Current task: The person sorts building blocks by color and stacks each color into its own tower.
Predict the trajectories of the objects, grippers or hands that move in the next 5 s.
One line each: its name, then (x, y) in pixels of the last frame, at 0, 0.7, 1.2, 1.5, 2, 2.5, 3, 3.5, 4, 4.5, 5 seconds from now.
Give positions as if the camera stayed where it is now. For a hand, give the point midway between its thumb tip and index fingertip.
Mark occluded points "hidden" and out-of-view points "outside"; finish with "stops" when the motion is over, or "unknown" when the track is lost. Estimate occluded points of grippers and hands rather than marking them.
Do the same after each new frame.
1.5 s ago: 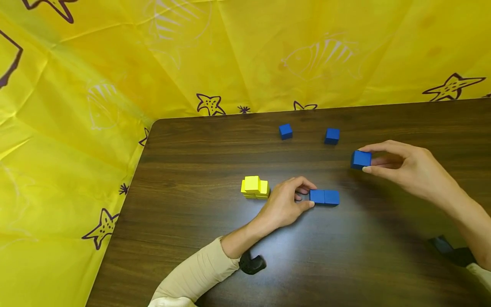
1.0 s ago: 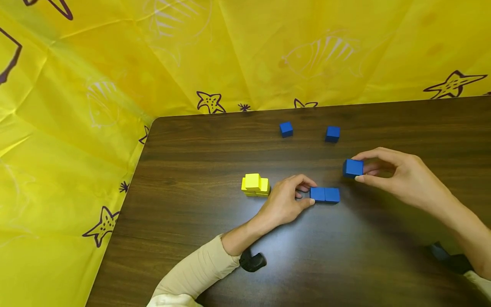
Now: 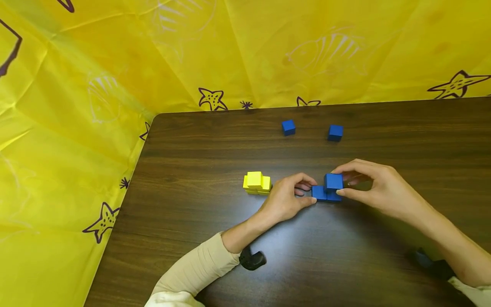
blue cube block: (334, 182) (323, 189) stops
right hand: (335, 185) (324, 191) (324, 190) (324, 192) (323, 192) (323, 193) (327, 187) (337, 169) (342, 154) (346, 140) (344, 130)

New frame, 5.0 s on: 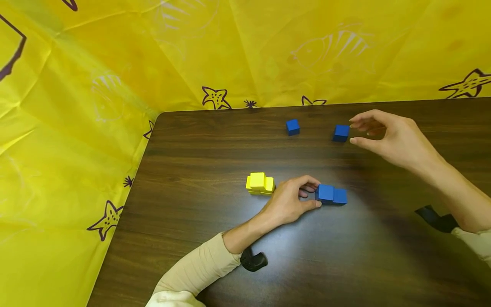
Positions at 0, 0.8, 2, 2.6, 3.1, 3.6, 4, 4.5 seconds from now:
blue cube block: (341, 133) (341, 133) (341, 133) (344, 133) (349, 134) (353, 137) (355, 144) (358, 152)
right hand: (350, 131) (349, 123) (341, 131) (343, 130) (350, 132) (354, 136) (356, 142) (359, 152)

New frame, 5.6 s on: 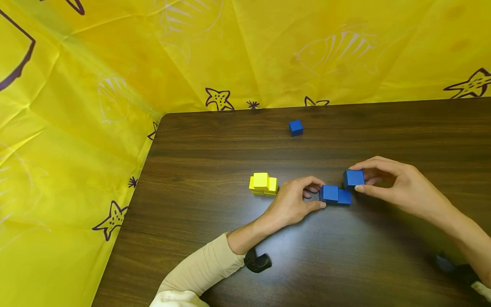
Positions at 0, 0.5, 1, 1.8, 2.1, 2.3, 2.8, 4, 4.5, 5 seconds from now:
blue cube block: (354, 179) (351, 187) (349, 191) stops
right hand: (355, 180) (351, 190) (348, 194) (346, 197) (346, 196) (345, 196) (345, 191) (337, 155) (326, 138) (319, 129)

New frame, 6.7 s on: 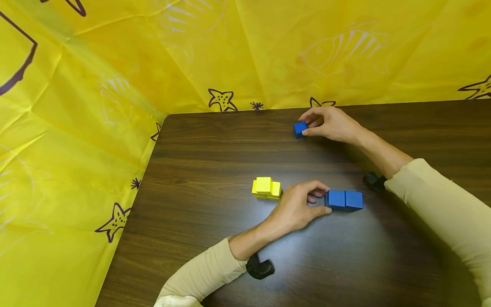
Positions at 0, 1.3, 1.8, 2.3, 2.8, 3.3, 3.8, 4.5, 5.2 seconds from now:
blue cube block: (300, 130) (311, 130) (317, 130) (327, 137) (339, 149) (345, 168) (350, 183) (348, 193) (349, 195)
right hand: (300, 126) (312, 127) (318, 127) (329, 135) (343, 148) (350, 168) (355, 185) (351, 197) (353, 200)

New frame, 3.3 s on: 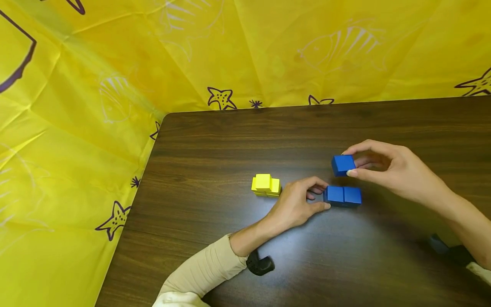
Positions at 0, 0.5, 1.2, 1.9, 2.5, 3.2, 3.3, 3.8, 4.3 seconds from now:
blue cube block: (344, 165) (348, 180) (346, 189) stops
right hand: (348, 164) (353, 181) (350, 193) (351, 196) (350, 196) (358, 190) (360, 186) (369, 170) (381, 159)

